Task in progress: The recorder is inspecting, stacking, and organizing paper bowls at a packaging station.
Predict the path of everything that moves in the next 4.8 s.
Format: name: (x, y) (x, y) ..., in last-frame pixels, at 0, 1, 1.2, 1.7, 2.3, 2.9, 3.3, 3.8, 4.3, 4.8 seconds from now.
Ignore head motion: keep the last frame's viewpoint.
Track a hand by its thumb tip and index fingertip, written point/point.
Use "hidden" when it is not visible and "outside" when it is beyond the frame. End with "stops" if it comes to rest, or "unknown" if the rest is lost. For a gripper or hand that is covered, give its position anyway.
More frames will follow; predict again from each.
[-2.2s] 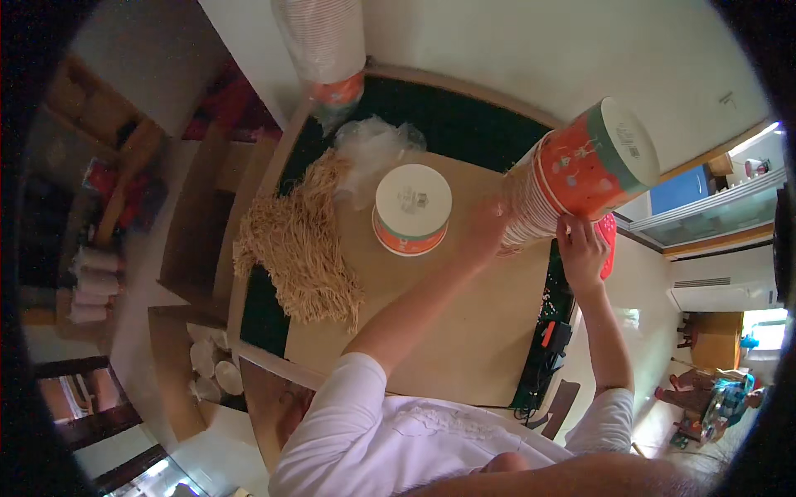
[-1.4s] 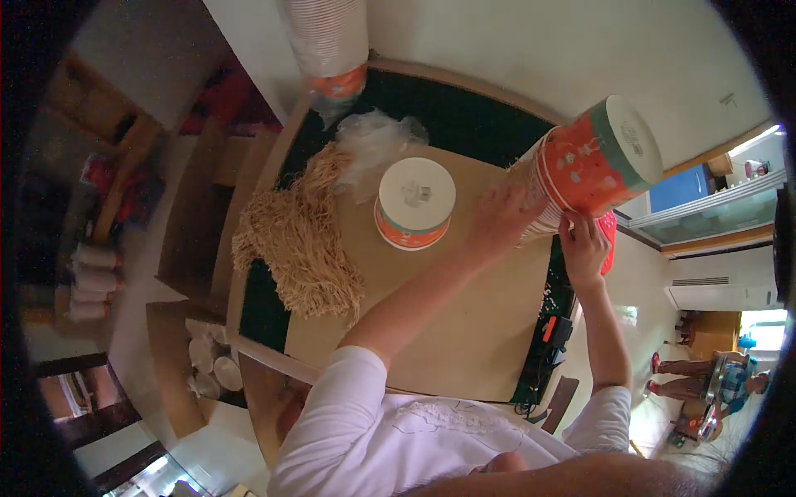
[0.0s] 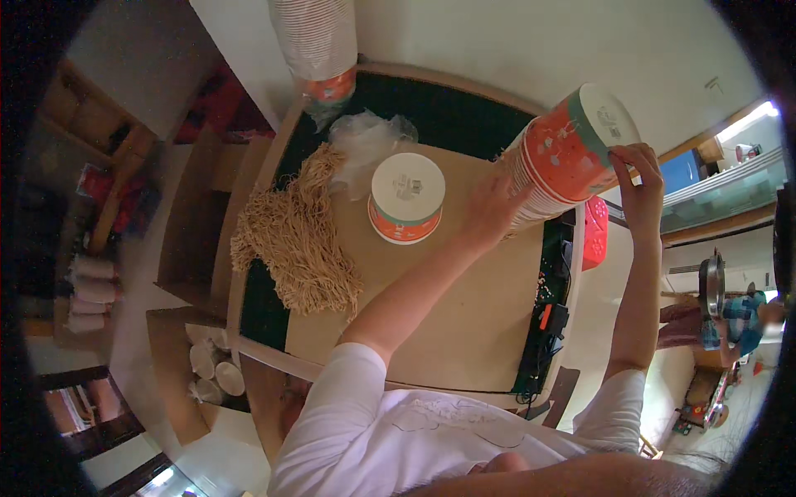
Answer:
orange and teal paper bowl: (407, 196) (407, 196) (407, 196) (396, 200) (403, 201) (421, 279) (439, 307) stops
piece of tan twine: hidden hidden hidden hidden hidden hidden (325, 297) (360, 330) (405, 369) (417, 368)
left hand: (514, 201)/(531, 187) (384, 258)/(383, 245) (363, 232)/(361, 226) (358, 209)/(357, 207) (361, 200)/(366, 206) (350, 252)/(351, 248) (332, 296)/(327, 296) (370, 338)/(368, 337) (383, 384)/(380, 384) (381, 389)/(378, 387)
right hand: (617, 160)/(618, 149) (481, 227)/(482, 220) (452, 220)/(450, 218) (435, 210)/(433, 214) (442, 206)/(439, 210) (478, 262)/(473, 263) (474, 340)/(472, 332) (437, 372)/(433, 369) (438, 351)/(427, 357) (460, 345)/(452, 357)

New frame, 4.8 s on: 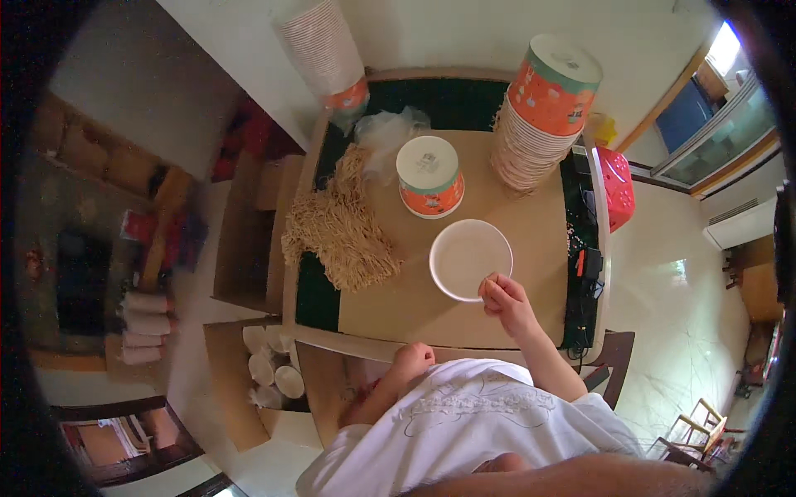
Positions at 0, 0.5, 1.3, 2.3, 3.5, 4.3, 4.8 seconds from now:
orange and teal paper bowl: (470, 260) (471, 271) (473, 308) (477, 312) (484, 319) (490, 315) (498, 326)
piece of tan twine: (460, 323) (570, 296) (470, 326) (469, 283) (454, 294) (449, 309) (462, 290)
left hand: (431, 357)/(429, 357) (468, 315)/(471, 311) (469, 330)/(473, 325) (457, 281)/(457, 270) (448, 294)/(455, 287) (451, 293)/(451, 295) (460, 285)/(463, 285)
right hand: (491, 281)/(486, 294) (581, 283)/(576, 287) (474, 335)/(471, 343) (477, 290)/(476, 292) (460, 298)/(458, 298) (450, 333)/(445, 326) (469, 293)/(471, 285)

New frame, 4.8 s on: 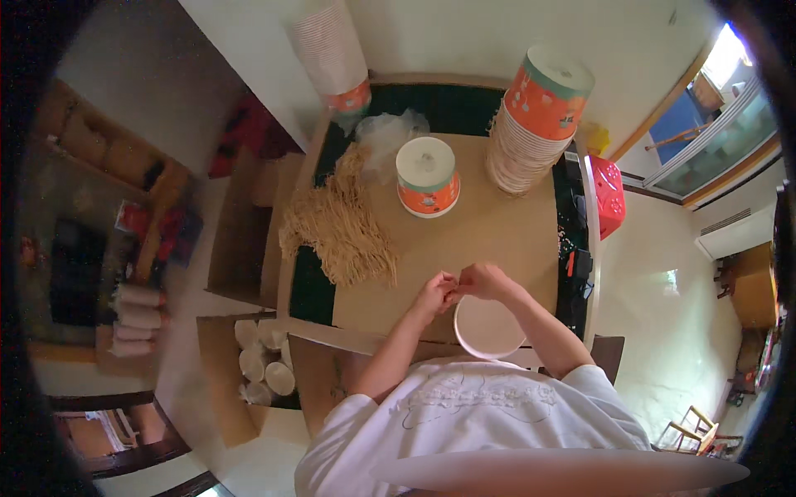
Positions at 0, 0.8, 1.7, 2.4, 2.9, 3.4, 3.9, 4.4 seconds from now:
piece of tan twine: (455, 287) (483, 281) (479, 287) stops
left hand: (454, 282)/(456, 283) (475, 278)/(473, 280) (472, 286)/(469, 285) (473, 290)/(473, 287) (472, 286)/(472, 286) (472, 288)/(472, 286) (463, 283)/(467, 287) (466, 290)/(468, 288)
right hand: (462, 290)/(465, 283) (499, 262)/(495, 267) (494, 280)/(494, 279) (484, 282)/(484, 281) (483, 283)/(482, 285) (480, 287)/(481, 286) (482, 291)/(482, 290) (488, 295)/(480, 288)

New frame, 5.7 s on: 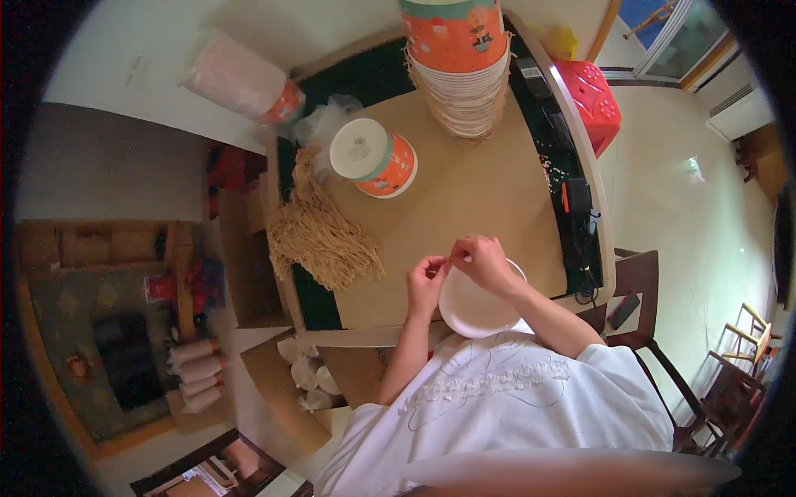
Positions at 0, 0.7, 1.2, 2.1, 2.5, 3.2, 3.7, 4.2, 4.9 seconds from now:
left hand: (446, 264)/(444, 259) (443, 262)/(444, 257) (440, 263)/(440, 256) (440, 269)/(440, 265) (437, 267)/(434, 256) (437, 265)/(433, 255) (434, 260)/(434, 257) (434, 259)/(433, 257) (436, 248)/(435, 247)

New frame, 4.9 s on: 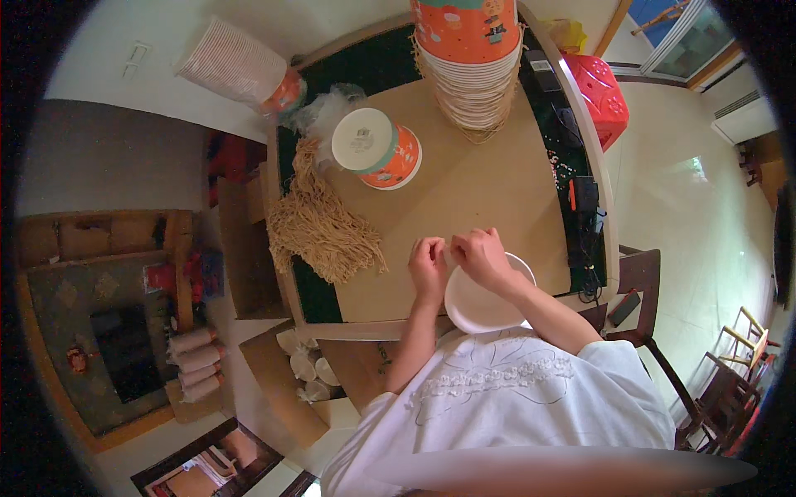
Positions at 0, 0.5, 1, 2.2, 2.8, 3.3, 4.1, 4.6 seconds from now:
piece of tan twine: (448, 250) (454, 239) (452, 241) (462, 244) (464, 246) (467, 242) (466, 236) (470, 236)
left hand: (441, 243)/(440, 242) (448, 232)/(448, 233) (445, 240)/(446, 238) (456, 240)/(458, 236) (454, 241)/(454, 237) (460, 247)/(465, 249) stops
right hand: (456, 253)/(461, 254) (456, 235)/(459, 241) (455, 240)/(460, 243) (464, 244)/(469, 253) (473, 257)/(476, 260) (470, 234)/(472, 239) (469, 228)/(469, 235) (469, 228)/(470, 234)

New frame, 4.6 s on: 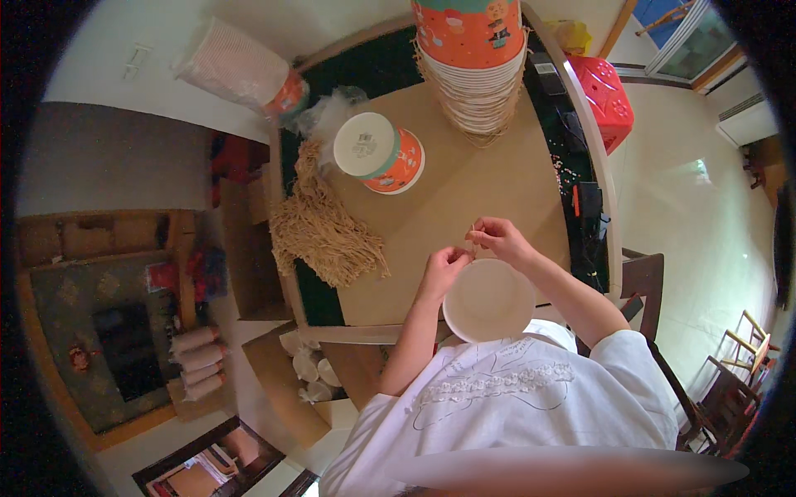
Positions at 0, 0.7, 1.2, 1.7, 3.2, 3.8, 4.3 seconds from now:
orange and teal paper bowl: (489, 301) (503, 280) (461, 282) stops
piece of tan twine: (473, 242) (547, 226) (578, 248) (465, 290) (453, 312) (449, 308) (449, 306)
left hand: (468, 253)/(471, 258) (471, 293)/(452, 272) (423, 266)/(422, 260) (467, 297)/(471, 288) (449, 313)/(447, 315) (436, 305)/(441, 310) (442, 307)/(444, 309)
right hand: (471, 234)/(472, 240) (560, 188)/(555, 193) (672, 211)/(663, 202) (472, 312)/(466, 312) (463, 313)/(463, 309) (458, 305)/(460, 305) (458, 306)/(458, 307)

